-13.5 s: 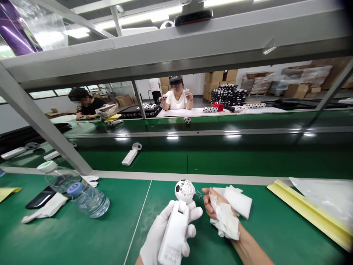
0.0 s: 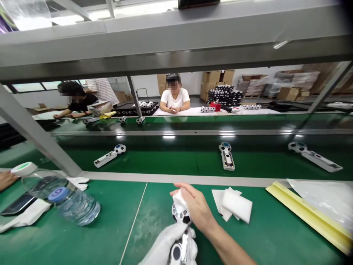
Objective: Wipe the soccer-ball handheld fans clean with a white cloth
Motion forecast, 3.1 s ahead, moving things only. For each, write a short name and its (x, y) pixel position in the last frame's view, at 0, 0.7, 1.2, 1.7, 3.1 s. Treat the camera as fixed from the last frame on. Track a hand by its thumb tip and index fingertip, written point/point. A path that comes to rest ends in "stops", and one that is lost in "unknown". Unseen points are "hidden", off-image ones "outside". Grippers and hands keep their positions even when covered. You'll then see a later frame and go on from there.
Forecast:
soccer-ball handheld fan: (180, 234) (171, 227) (177, 229) (172, 211) (160, 224)
white wiping cloth: (180, 200) (196, 195) (178, 204) (198, 196) (196, 202)
left hand: (184, 222)/(191, 235) (171, 216)/(178, 227) (168, 216)/(169, 213) (173, 209)/(167, 204) (155, 194)/(176, 200)
right hand: (181, 190)/(174, 187) (193, 179)/(190, 179) (181, 193)/(174, 191) (193, 180)/(191, 177) (190, 185)/(188, 183)

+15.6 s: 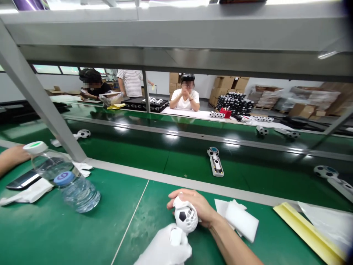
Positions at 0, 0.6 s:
soccer-ball handheld fan: (183, 227) (170, 226)
left hand: (179, 229)/(184, 232) (170, 212)/(175, 217)
right hand: (178, 193)/(170, 195) (182, 194)/(174, 186)

